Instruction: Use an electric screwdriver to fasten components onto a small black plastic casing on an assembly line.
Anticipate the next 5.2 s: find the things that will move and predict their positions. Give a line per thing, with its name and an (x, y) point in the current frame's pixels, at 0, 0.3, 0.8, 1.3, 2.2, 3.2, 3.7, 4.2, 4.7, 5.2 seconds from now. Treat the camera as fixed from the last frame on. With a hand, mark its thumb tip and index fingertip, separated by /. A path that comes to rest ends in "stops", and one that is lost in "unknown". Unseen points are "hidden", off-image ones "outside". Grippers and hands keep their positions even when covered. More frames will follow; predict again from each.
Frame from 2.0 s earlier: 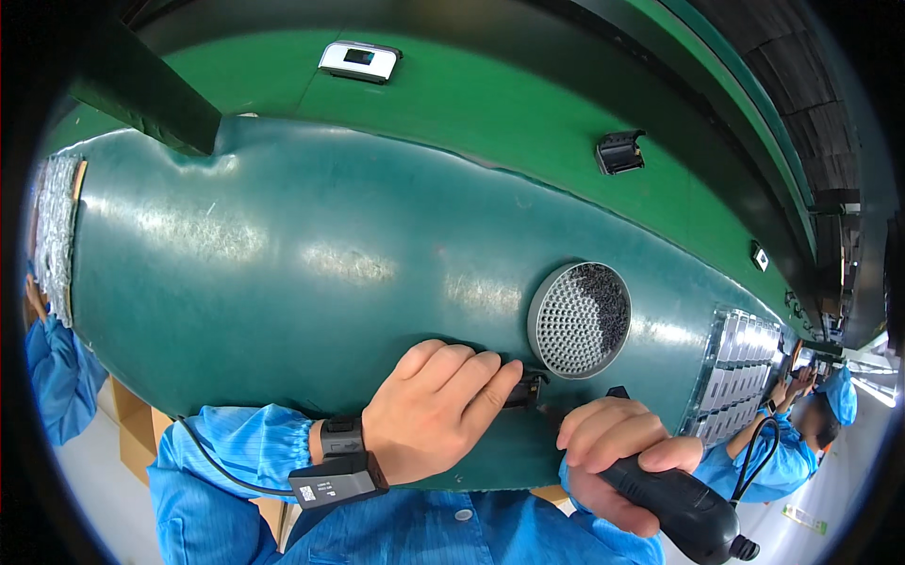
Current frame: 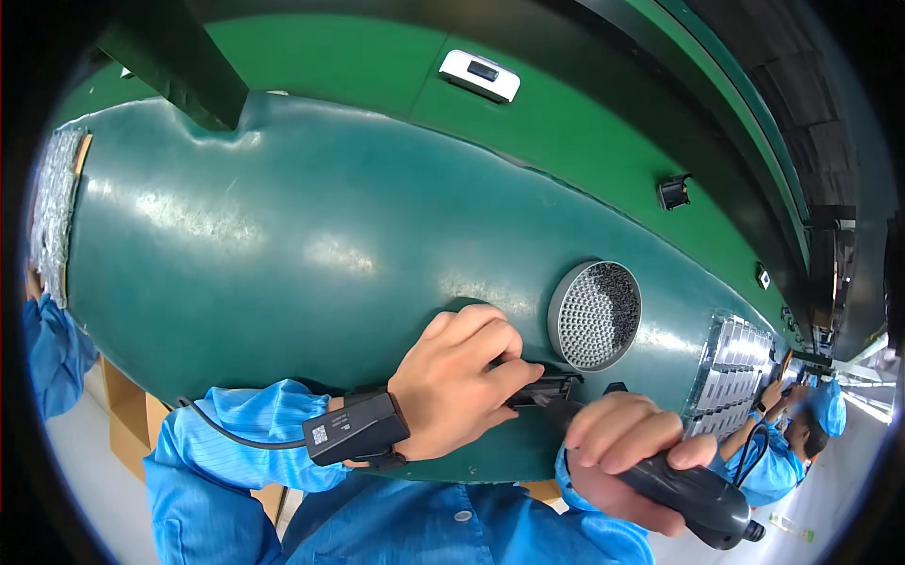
black electric screwdriver: (667, 480) (646, 455) (651, 453) (634, 459) (743, 389) (738, 360) (641, 486) (608, 479) (681, 511) (801, 359)
small black plastic casing: (540, 387) (532, 384) (531, 385) (529, 387) (567, 377) (567, 374) (535, 380) (528, 380) (568, 396) (643, 414)
right hand: (680, 537)/(698, 450) (656, 514)/(665, 425) (659, 510)/(664, 416) (633, 521)/(645, 428) (759, 441)/(765, 356) (748, 416)/(751, 322) (644, 557)/(667, 467) (601, 552)/(628, 460) (654, 549)/(671, 471) (822, 365)/(811, 335)

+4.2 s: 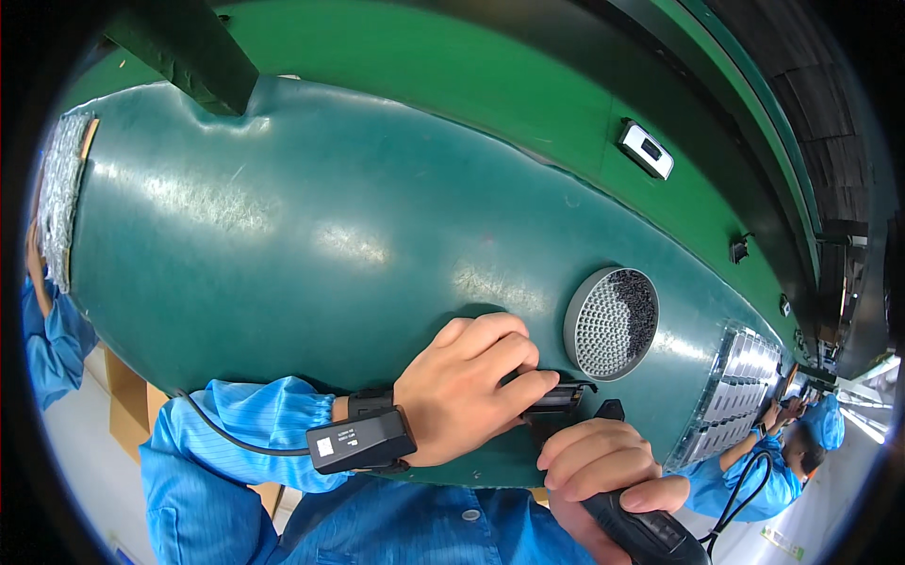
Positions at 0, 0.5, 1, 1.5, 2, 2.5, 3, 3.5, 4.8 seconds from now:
black electric screwdriver: (629, 516) (694, 546) (815, 387) (817, 384) (827, 405) (829, 428) (822, 458) (805, 483) (772, 392)
small black plastic casing: (549, 397) (590, 418) (662, 438) (666, 473) (700, 361) (691, 68) stops
small black casing with white face: hidden outside outside outside outside outside (363, 155) (572, 423) (547, 378)
left hand: (508, 425)/(553, 381) (538, 440)/(598, 396) (623, 447)/(659, 425) (617, 463)/(665, 460) (646, 347)/(698, 323) outside outside (609, 457)/(647, 424) (521, 416)/(569, 384)
right hand: outside/(654, 501) outside/(691, 509) (834, 394)/(827, 364) (831, 373)/(822, 354) (835, 389)/(833, 368) (841, 419)/(836, 400) (835, 449)/(832, 427) (812, 503)/(821, 446) (781, 446)/(782, 354)

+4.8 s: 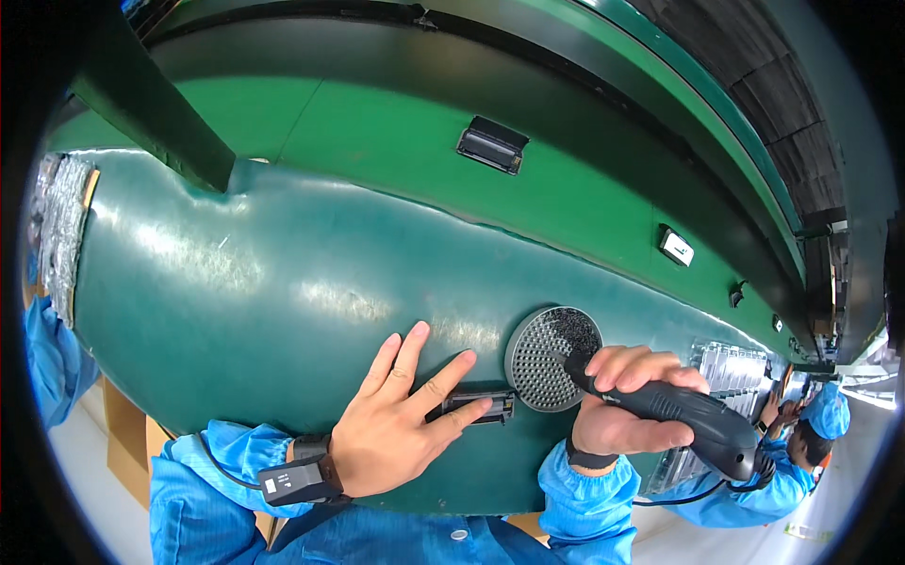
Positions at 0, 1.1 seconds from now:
black electric screwdriver: (672, 407) (599, 464)
right hand: (689, 459)/(683, 369) (603, 512)/(615, 427)

